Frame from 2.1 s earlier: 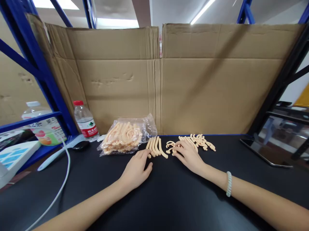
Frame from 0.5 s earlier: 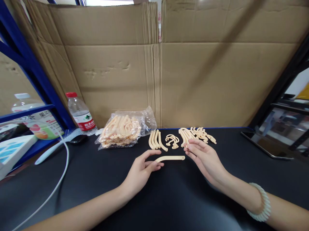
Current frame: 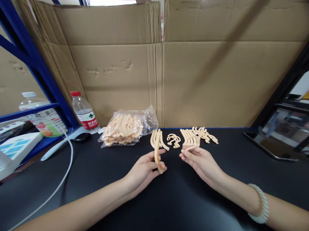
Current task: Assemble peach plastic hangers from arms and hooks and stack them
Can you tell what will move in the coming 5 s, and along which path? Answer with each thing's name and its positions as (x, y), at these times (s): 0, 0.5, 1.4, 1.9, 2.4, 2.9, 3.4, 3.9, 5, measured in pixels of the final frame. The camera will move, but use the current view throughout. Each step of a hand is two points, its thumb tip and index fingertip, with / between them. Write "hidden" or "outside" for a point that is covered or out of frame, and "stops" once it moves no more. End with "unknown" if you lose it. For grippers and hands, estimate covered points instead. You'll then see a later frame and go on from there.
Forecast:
peach plastic hanger arm: (156, 154) (156, 159) (158, 165) (158, 163) (155, 158) (158, 158) (156, 155) (154, 154) (153, 158)
peach plastic hanger hook: (189, 148) (183, 152) (181, 153) (183, 154) (181, 153) (176, 155) (170, 152) (169, 151) (165, 160)
peach plastic hanger arm: (184, 137) (184, 137) (184, 137) (184, 137) (184, 137) (184, 137) (183, 135) (198, 132) (183, 153)
left hand: (165, 164)/(165, 151) (167, 165)/(167, 164) (171, 170)/(171, 169) (172, 171)/(170, 170) (170, 165)/(163, 164) (176, 172)/(167, 169) (175, 168)/(167, 164) (173, 167)/(166, 162) (172, 169)/(165, 164)
right hand: (185, 152)/(184, 150) (176, 163)/(174, 164) (174, 166)/(175, 168) (174, 166)/(178, 167) (173, 163)/(174, 168) (171, 169)/(173, 168) (186, 145)/(182, 144) (197, 135)/(193, 134) (175, 165)/(175, 163)

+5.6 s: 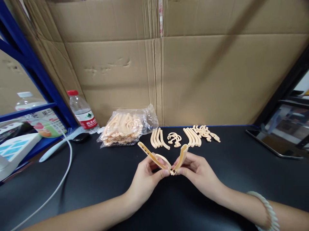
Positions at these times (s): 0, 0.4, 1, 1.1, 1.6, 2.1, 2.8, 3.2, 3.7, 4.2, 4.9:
peach plastic hanger arm: (154, 158) (150, 162) (153, 154) (159, 158) (167, 175) (165, 162) (169, 171) (168, 166) stops
peach plastic hanger hook: (165, 160) (168, 156) (167, 142) (175, 145) (184, 155) (180, 148) (185, 155) (183, 150) stops
peach plastic hanger arm: (182, 159) (177, 153) (192, 152) (196, 156) (203, 170) (197, 162) (203, 170) (201, 162) (203, 165) (201, 164) (201, 163)
left hand: (173, 171)/(165, 168) (173, 170)/(165, 170) (160, 152)/(151, 150) (160, 152)/(152, 148) (163, 177)/(160, 175) (159, 162)/(157, 163) (160, 169)/(160, 170) (156, 165)/(158, 167) stops
right hand: (174, 169)/(176, 169) (174, 169)/(180, 170) (197, 151)/(198, 147) (203, 153)/(204, 149) (209, 167)/(209, 166) (203, 162)/(205, 163) (211, 168)/(212, 165) (210, 164)/(210, 161) stops

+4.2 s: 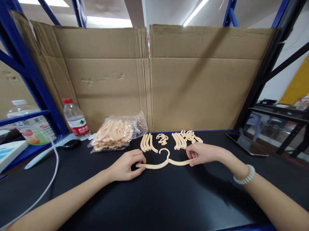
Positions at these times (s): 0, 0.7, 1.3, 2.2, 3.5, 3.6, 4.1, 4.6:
peach plastic hanger arm: (142, 143) (142, 143) (142, 143) (142, 143) (150, 139) (149, 141) (146, 144) (140, 140)
peach plastic hanger hook: hidden hidden hidden (164, 138) (167, 135) (168, 134) (161, 126) (165, 130)
left hand: (144, 166)/(144, 168) (144, 166)/(143, 168) (144, 163)/(141, 166) (140, 154)/(141, 156) (153, 143)/(155, 142) (152, 147)/(154, 145) (153, 157)/(146, 154) (147, 151)/(137, 145)
right hand: (193, 165)/(193, 160) (192, 164)/(192, 160) (192, 159)/(192, 160) (186, 149)/(188, 152) (166, 130)/(167, 130) (166, 130)/(167, 129) (159, 130)/(160, 127) unknown

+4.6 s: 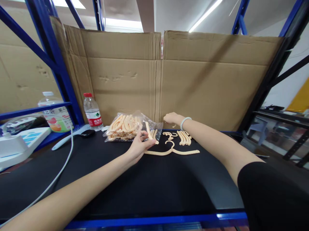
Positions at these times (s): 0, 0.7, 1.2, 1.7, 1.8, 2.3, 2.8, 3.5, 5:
peach plastic hanger arm: (149, 133) (142, 131) (118, 114) (116, 120) (115, 120) (148, 134) (154, 155) (157, 159) (154, 150)
peach plastic hanger hook: (172, 125) (181, 131) (193, 133) (194, 129) (194, 130) (186, 129) (183, 143) (178, 146) (169, 144)
clear plastic bag of hanger parts: (131, 126) (133, 127) (130, 119) (130, 122) (131, 123) (129, 124) stops
left hand: (157, 141)/(148, 136) (150, 139)/(148, 133) (129, 120)/(127, 114) (127, 121)/(124, 119) (128, 122)/(124, 120) (159, 141)/(155, 136) (170, 160)/(164, 158) (171, 163)/(166, 163) (170, 159)/(170, 158)

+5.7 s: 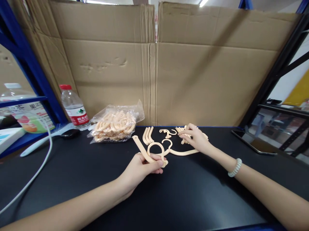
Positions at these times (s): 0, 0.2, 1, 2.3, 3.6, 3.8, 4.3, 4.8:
peach plastic hanger arm: (145, 154) (144, 154) (143, 154) (142, 156) (155, 162) (155, 161) (154, 159) (155, 159)
peach plastic hanger hook: (160, 148) (159, 149) (162, 148) (162, 148) (177, 143) (176, 143) (173, 145) (170, 144)
peach plastic hanger arm: (181, 133) (188, 126) (176, 134) (168, 145) (184, 160) (184, 160) (182, 159) (182, 156)
left hand: (167, 161)/(166, 162) (166, 162)/(164, 164) (166, 162)/(161, 161) (166, 161)/(163, 162) (152, 163)/(154, 163) (151, 162)/(152, 162) (150, 161)/(156, 157) (150, 159)/(155, 157)
right hand: (181, 134)/(179, 136) (191, 125)/(188, 125) (175, 150)/(175, 150) (166, 164)/(169, 164) (190, 157)/(192, 157) (190, 156)/(192, 158) (184, 164)/(181, 153) (183, 157)/(183, 156)

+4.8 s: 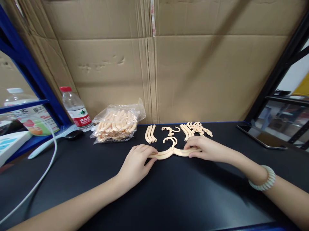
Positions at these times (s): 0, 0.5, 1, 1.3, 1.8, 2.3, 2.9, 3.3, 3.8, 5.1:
peach plastic hanger arm: (146, 135) (146, 135) (146, 135) (146, 135) (146, 135) (146, 135) (146, 135) (147, 133) (147, 127) (158, 150)
peach plastic hanger hook: (176, 130) (176, 130) (176, 130) (176, 130) (176, 130) (176, 130) (176, 130) (175, 130) (172, 123) (178, 143)
left hand: (154, 158)/(158, 156) (153, 156)/(157, 154) (151, 155)/(157, 153) (151, 154)/(157, 152) (151, 153)/(156, 151) (146, 144)/(150, 141) (145, 144)/(147, 139) (151, 134)/(151, 130) (151, 134)/(149, 130) (165, 151)/(159, 149)
right hand: (187, 155)/(187, 154) (188, 152)/(186, 153) (188, 151)/(186, 151) (188, 151)/(186, 150) (188, 150)/(185, 149) (194, 131)/(194, 133) (194, 130)/(192, 133) (176, 129)/(176, 128) (174, 124)/(176, 125) (177, 149)/(178, 139)

